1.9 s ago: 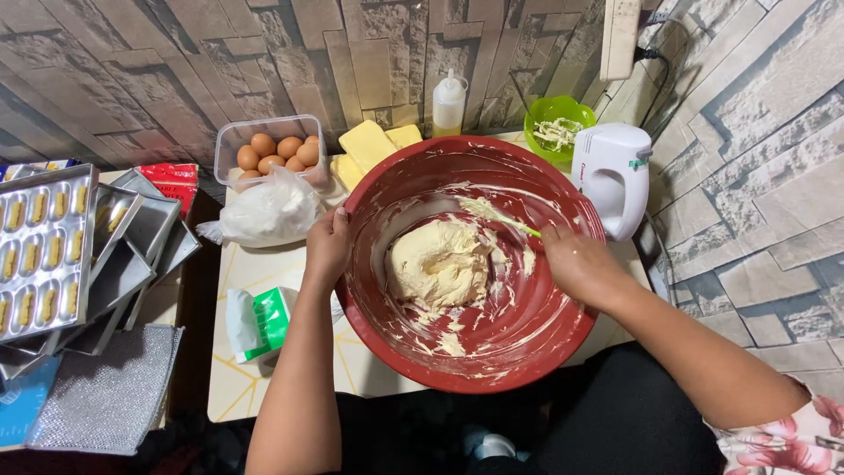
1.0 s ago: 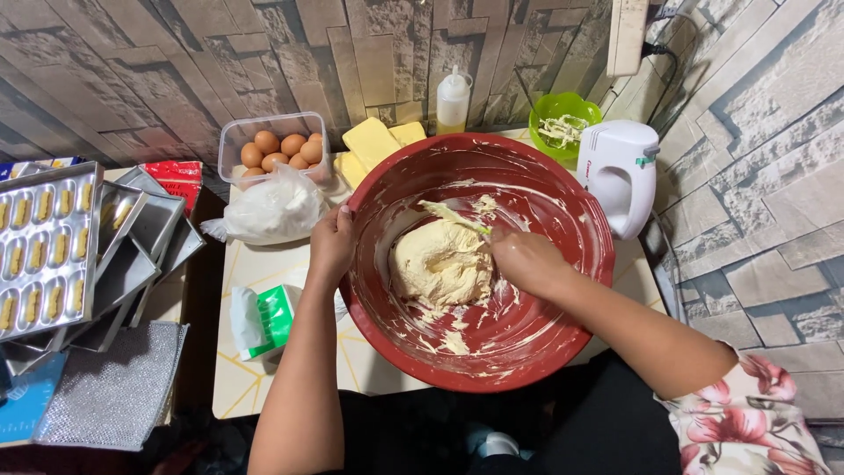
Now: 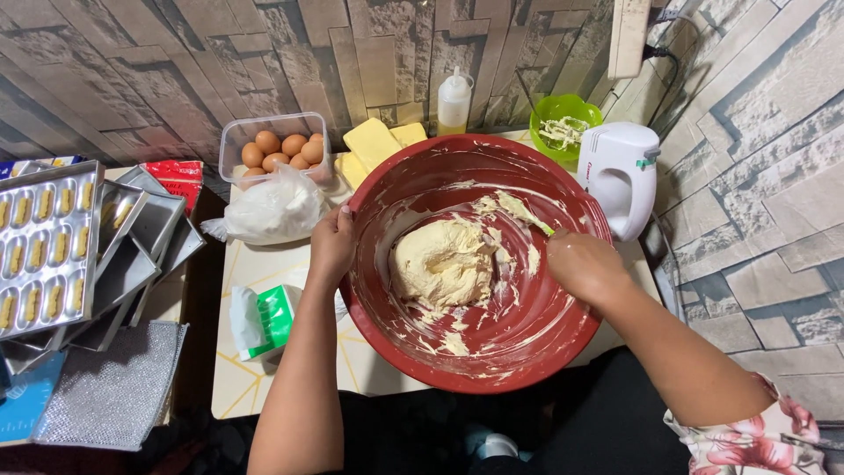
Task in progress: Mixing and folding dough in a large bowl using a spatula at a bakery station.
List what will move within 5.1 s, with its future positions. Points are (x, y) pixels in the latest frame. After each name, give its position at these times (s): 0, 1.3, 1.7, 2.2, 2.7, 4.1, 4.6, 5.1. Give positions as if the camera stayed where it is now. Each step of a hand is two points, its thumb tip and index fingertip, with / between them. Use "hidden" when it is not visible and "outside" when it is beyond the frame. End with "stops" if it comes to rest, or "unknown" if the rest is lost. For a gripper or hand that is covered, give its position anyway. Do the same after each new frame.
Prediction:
green-handled spatula: (534, 220) (435, 240) (460, 278) (520, 216) (443, 226) (525, 246) (493, 236) (462, 271)
right hand: (566, 253)/(568, 252) (474, 246)/(469, 243) (501, 291)/(497, 278) (568, 236)/(551, 224) (484, 245)/(471, 231) (586, 263)/(565, 254) (510, 240)/(502, 236) (508, 289)/(491, 279)

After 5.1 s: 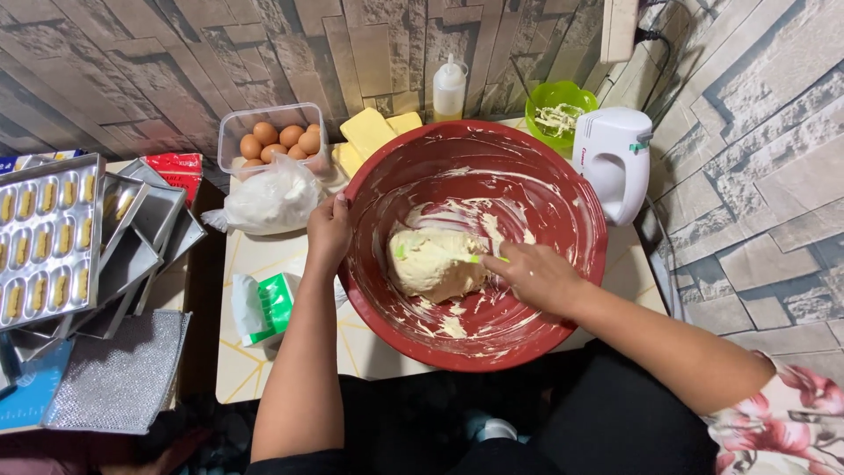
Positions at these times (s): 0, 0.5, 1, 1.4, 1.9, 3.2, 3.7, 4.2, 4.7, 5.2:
large red mixing bowl: (472, 247) (471, 248) (472, 248) (464, 252) (461, 259) (465, 245) (465, 253) (465, 250) (466, 252) (466, 257)
green-handled spatula: (459, 257) (495, 275) (469, 257) (481, 252) (510, 211) (487, 239) (512, 255) (484, 197) (429, 218) (470, 255)
left hand: (337, 197)/(347, 195) (339, 197)/(348, 194) (337, 197)/(344, 194) (339, 229)/(330, 232) (331, 230)/(328, 240) (338, 221)/(331, 231) (339, 220)/(335, 206) (337, 224)/(336, 214) (335, 213)/(339, 201) (338, 206)/(343, 196)
right hand: (504, 274)/(488, 265) (569, 297)/(550, 284) (501, 272)/(481, 264) (518, 263)/(502, 260) (543, 219)/(535, 217) (565, 234)/(546, 232) (542, 264)/(538, 260) (523, 208)/(510, 202) (457, 207)/(442, 222) (528, 254)/(517, 256)

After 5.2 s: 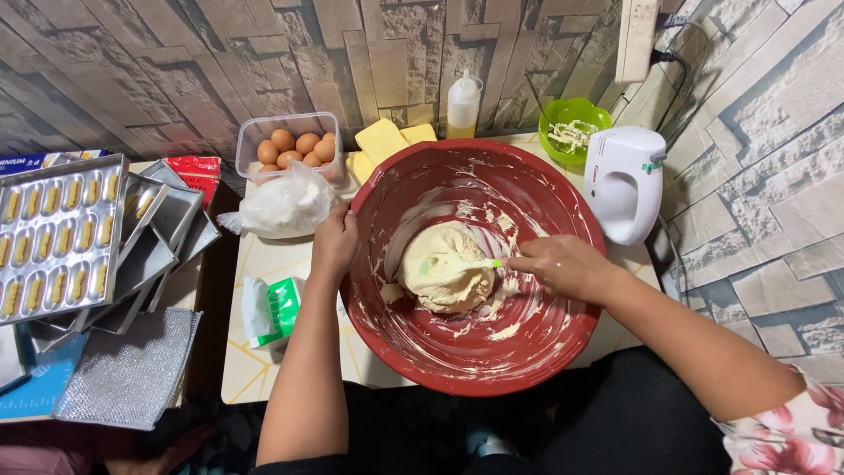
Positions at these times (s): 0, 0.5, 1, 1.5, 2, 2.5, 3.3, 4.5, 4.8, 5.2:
large red mixing bowl: (473, 267) (472, 266) (472, 265) (479, 267) (477, 267) (476, 267) (477, 270) (456, 268) stops
green-handled spatula: (477, 264) (486, 284) (456, 273) (495, 209) (451, 231) (448, 229) (474, 228) (467, 251) (491, 229) (491, 214)
left hand: (349, 210)/(354, 201) (348, 211)/(354, 201) (345, 231)/(345, 230) (357, 229)/(355, 213) (356, 213)/(356, 197) (347, 237)/(352, 228) (343, 250)/(352, 250) (330, 201)/(335, 187) (332, 228)/(328, 225) (327, 226)/(339, 226)
right hand: (535, 266)/(524, 267) (539, 292)/(525, 285) (489, 271)/(486, 276) (543, 234)/(531, 220) (506, 248)/(477, 238) (505, 243)/(487, 239) (543, 228)/(510, 224) (519, 257)/(503, 256) (542, 244)/(532, 238) (531, 236)/(526, 229)

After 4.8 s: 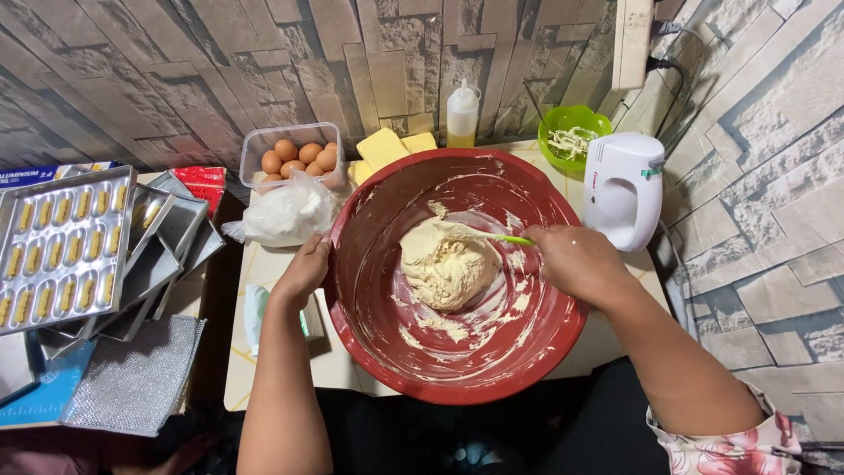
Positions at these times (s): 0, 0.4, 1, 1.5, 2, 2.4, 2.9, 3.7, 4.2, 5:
green-handled spatula: (491, 236) (492, 222) (449, 260) (532, 249) (476, 236) (464, 266) (457, 292) (508, 247) (451, 214) (498, 274)
left hand: (335, 236)/(331, 234) (329, 234)/(342, 234) (328, 227)/(341, 232) (329, 226)/(337, 213) (334, 223)/(344, 206) (332, 221)/(346, 208) (335, 221)/(347, 209) (332, 225)/(340, 228) (331, 234)/(338, 219) (334, 232)/(347, 213)
right hand: (542, 251)/(532, 246) (531, 243)/(527, 236) (489, 278)/(481, 279) (573, 256)/(573, 264) (493, 242)/(494, 243) (513, 281)/(496, 277) (481, 321)/(474, 319) (584, 261)/(565, 243) (488, 212)/(469, 211) (551, 274)/(547, 277)

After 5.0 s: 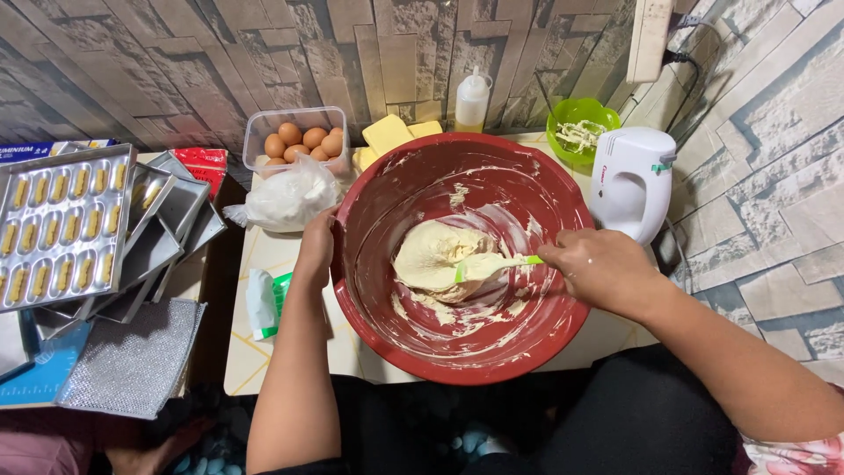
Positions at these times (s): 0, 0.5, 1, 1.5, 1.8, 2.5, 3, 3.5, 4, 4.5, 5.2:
large red mixing bowl: (463, 259) (460, 252) (461, 257) (480, 271) (477, 266) (477, 269) (474, 267) (471, 260) (474, 256) stops
green-handled spatula: (506, 264) (474, 242) (495, 255) (544, 222) (516, 220) (446, 256) (524, 258) (527, 234) (445, 236) (501, 284) (503, 221)
lump of pale dough: (444, 260) (439, 252) (453, 256) (463, 265) (463, 259) (455, 271) (464, 268) (457, 261) (449, 266) (456, 274) (453, 262)
left hand: (341, 216)/(354, 198) (327, 217)/(334, 195) (336, 229)/(344, 218) (347, 230)/(357, 227) (348, 208)/(359, 202) (353, 200)/(363, 192) (355, 202)/(363, 195) (340, 219)/(345, 213) (342, 213)/(355, 205) (341, 214)/(352, 212) (343, 223)/(350, 212)
right hand: (560, 265)/(556, 269) (487, 265)/(486, 270) (543, 258)/(531, 260) (583, 222)/(579, 221) (545, 222)/(534, 218) (472, 257)/(472, 259) (579, 258)/(579, 261) (551, 239)/(546, 241) (482, 235)/(468, 232) (555, 307)/(551, 295) (534, 220)/(531, 215)

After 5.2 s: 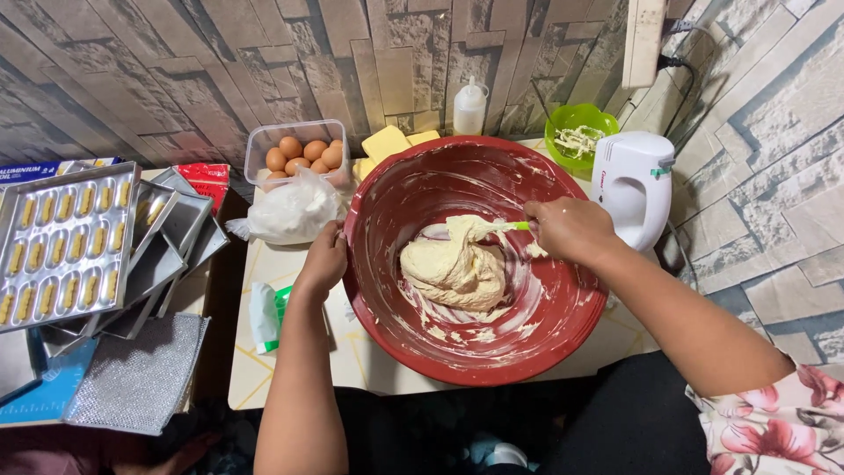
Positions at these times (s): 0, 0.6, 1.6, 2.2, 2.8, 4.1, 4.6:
green-handled spatula: (501, 227) (445, 227) (526, 259) (494, 236) (443, 270) (461, 211) (445, 279)
lump of pale dough: (452, 269) (445, 274) (443, 284) (451, 272) (441, 282) (451, 279) (440, 289)
left hand: (343, 233)/(350, 222) (337, 217)/(351, 205) (324, 246)/(336, 247) (345, 223)/(354, 207) (344, 220)/(353, 204) (352, 214)/(361, 203) (352, 200)/(366, 190)
right hand: (532, 226)/(529, 221) (465, 220)/(463, 226) (588, 265)/(578, 260) (518, 249)/(522, 242) (478, 281)/(474, 279) (504, 209)/(488, 211) (480, 274)/(477, 282)

